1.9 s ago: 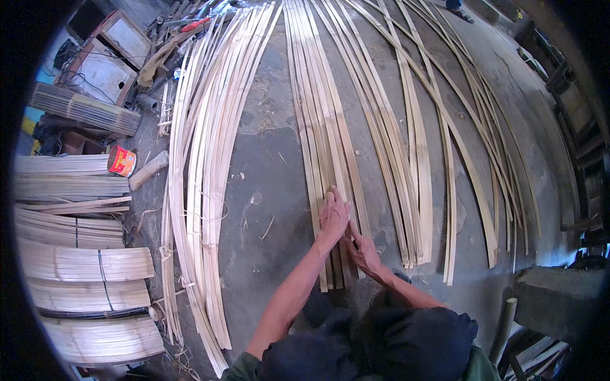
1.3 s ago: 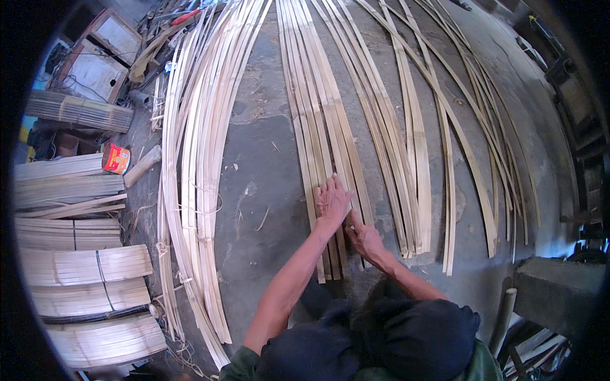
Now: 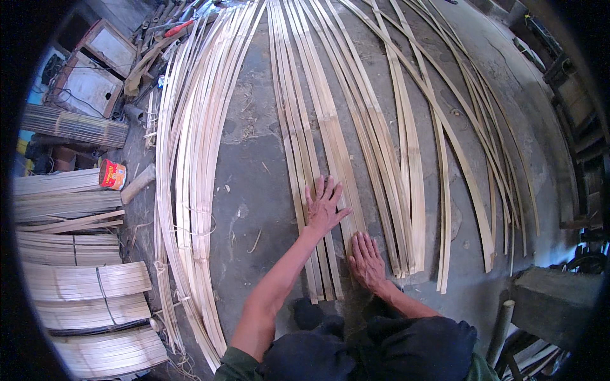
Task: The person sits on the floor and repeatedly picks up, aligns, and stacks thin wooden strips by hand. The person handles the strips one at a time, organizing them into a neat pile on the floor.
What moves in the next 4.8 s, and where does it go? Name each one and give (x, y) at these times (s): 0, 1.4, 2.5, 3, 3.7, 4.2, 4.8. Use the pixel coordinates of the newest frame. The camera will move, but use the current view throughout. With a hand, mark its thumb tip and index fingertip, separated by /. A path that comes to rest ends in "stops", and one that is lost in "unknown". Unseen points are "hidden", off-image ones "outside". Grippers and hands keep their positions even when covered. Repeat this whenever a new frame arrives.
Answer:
thin wooden strip: (366, 143) (360, 141) (356, 138) (356, 140) (358, 158) (358, 150) (328, 150)
left hand: (350, 211)/(340, 184) (369, 237)/(362, 213) (369, 236)/(362, 213) (368, 236)/(362, 214) (365, 235)/(361, 214) (359, 222)/(351, 204) (345, 208)/(332, 194)
right hand: (352, 257)/(356, 237) (380, 237)/(385, 223) (379, 237)/(382, 221) (378, 236)/(382, 219) (373, 238)/(377, 220) (373, 243)/(381, 224) (351, 248)/(354, 230)

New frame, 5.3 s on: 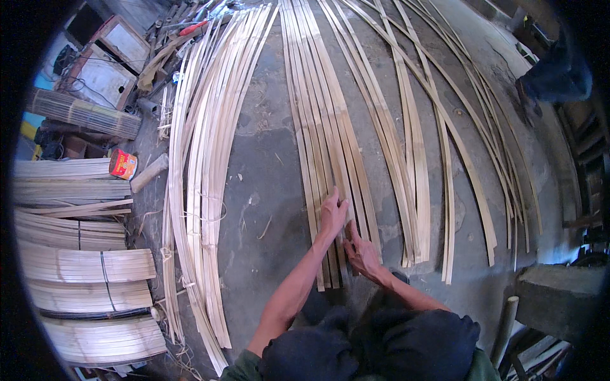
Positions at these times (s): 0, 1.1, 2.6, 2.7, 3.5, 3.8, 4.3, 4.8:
thin wooden strip: (301, 143) (301, 143) (295, 153) (295, 152) (295, 143) (292, 141) (292, 146) (285, 138)
thin wooden strip: (333, 148) (320, 143) stops
left hand: (347, 202)/(335, 188) (343, 193)/(328, 184) (310, 215)/(299, 205) (311, 215)/(299, 205) (313, 214)/(301, 204) (309, 212)/(296, 201) (308, 215)/(294, 205) (299, 216)/(284, 206)
right hand: (346, 242)/(354, 220) (348, 244)/(352, 224) (349, 259)/(345, 249) (349, 259)/(345, 249) (330, 269)/(327, 249) (330, 269)/(329, 250) (362, 238)/(366, 222) (400, 225)/(405, 208)

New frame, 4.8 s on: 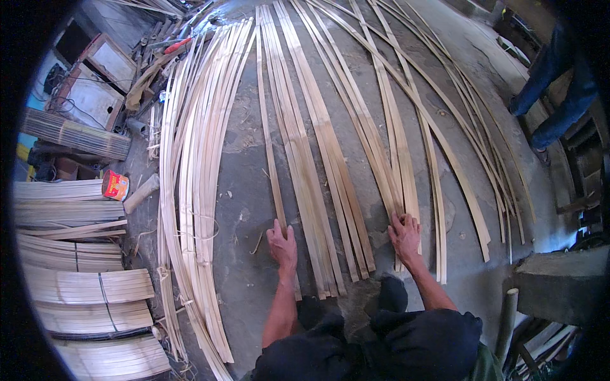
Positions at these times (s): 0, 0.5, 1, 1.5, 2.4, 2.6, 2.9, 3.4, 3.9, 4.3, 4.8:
thin wooden strip: (367, 145) (360, 147) (343, 148) (344, 145) (327, 148) (317, 147) (318, 149) (316, 150) (299, 152) (289, 154) (277, 159)
left hand: (289, 228)/(273, 220) (362, 229)/(353, 207) (362, 231)/(355, 210) (363, 231)/(356, 209) (348, 203)/(338, 192) (340, 207)/(332, 194) (336, 211)/(330, 198) (340, 212)/(327, 198) (328, 203)/(320, 196) (310, 213)/(302, 207) (300, 222)/(293, 213)
right hand: (390, 229)/(393, 212) (384, 231)/(387, 215) (369, 233)/(370, 218) (371, 234)/(373, 219) (353, 237)/(355, 220) (347, 239)/(348, 222) (343, 243)/(345, 225) (342, 245)/(344, 223) (336, 251)/(336, 229) (321, 255)/(317, 237) (314, 262)/(307, 246)

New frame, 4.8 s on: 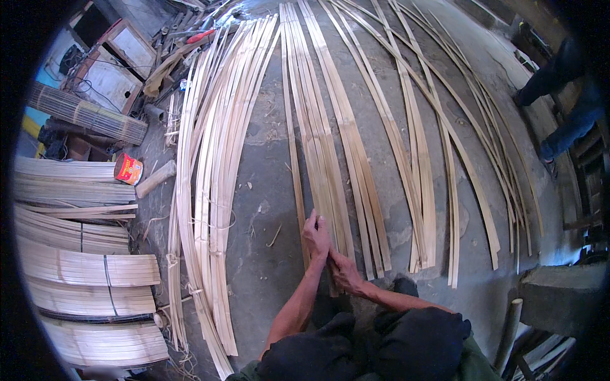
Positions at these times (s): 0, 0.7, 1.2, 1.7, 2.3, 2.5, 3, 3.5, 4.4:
thin wooden strip: (293, 150) (293, 150) (293, 150) (293, 150) (294, 153) (298, 151) (304, 167) (314, 148) (314, 148)
thin wooden strip: (311, 150) (311, 164) (314, 158) (313, 152) stops
left hand: (323, 217)/(315, 208) (326, 223)/(316, 213) (328, 224)/(317, 213) (311, 227)/(296, 216) (308, 223)/(297, 218) (315, 222)/(303, 211) (321, 224)/(308, 211) (329, 222)/(312, 208) (385, 235)/(380, 211)
right hand: (333, 258)/(328, 241) (332, 264)/(328, 242) (332, 266)/(330, 243) (333, 270)/(332, 248) (337, 272)/(333, 253) (337, 272)/(333, 253) (339, 271)/(335, 253) (416, 225)/(424, 212) (405, 231)/(412, 217)

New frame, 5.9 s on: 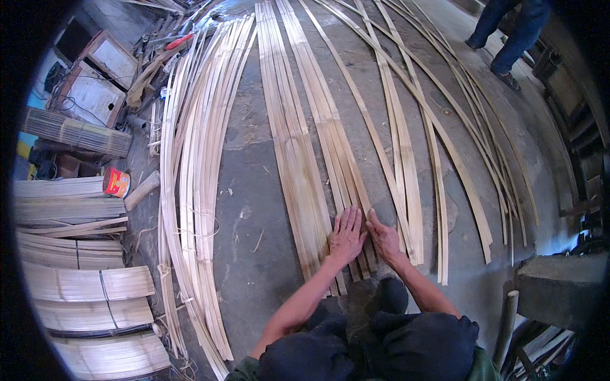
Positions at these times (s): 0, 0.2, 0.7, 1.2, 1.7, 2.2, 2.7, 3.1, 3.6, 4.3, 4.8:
thin wooden strip: (347, 146) (349, 147) (334, 148) (315, 152) (317, 153) (320, 160) (327, 161) (324, 150) stops
left hand: (364, 234)/(358, 209) (365, 233)/(358, 209) (345, 210)/(339, 199) (340, 209)/(325, 194) (340, 209)/(323, 193) (342, 210)/(324, 195) (346, 214)/(328, 194) (351, 219)/(349, 199) (348, 208)/(339, 188) (349, 198)/(338, 176) (352, 195)/(343, 173)
right hand: (368, 225)/(371, 209) (369, 222)/(373, 207) (355, 224)/(360, 208) (344, 235)/(347, 218) (340, 237)/(344, 217) (342, 239)/(345, 217) (356, 236)/(358, 218) (361, 237)/(365, 219) (349, 245)/(357, 223) (353, 242)/(358, 223) (358, 235)/(362, 216)

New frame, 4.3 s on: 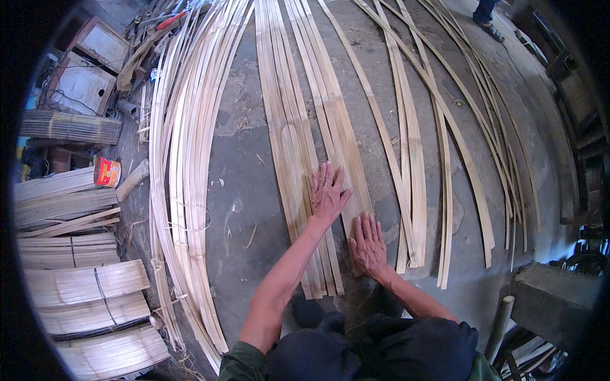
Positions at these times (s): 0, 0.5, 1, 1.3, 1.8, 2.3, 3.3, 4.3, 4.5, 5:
thin wooden strip: (331, 145) (331, 145) (331, 145) (331, 145) (331, 145) (331, 145) (320, 152) (300, 155) (322, 157) (327, 154)
thin wooden strip: (353, 143) (353, 143) (360, 133) (370, 132) (357, 132) (357, 132) (347, 128) (336, 131) (350, 133) (357, 132)
left hand: (351, 191)/(341, 167) (355, 188)/(345, 163) (354, 207)/(337, 187) (352, 206)/(337, 187) (346, 206)/(333, 190) (354, 210)/(340, 188) (349, 206)/(334, 193) (327, 197)/(314, 187) (344, 199)/(330, 186) (352, 201)/(335, 184)
right hand: (354, 239)/(360, 218) (359, 231)/(365, 212) (382, 222)/(386, 210) (388, 219)/(395, 202) (375, 222)/(381, 206) (376, 225)/(383, 206) (368, 221)/(375, 206) (353, 231)/(359, 215) (359, 231)/(366, 214) (376, 225)/(385, 207)

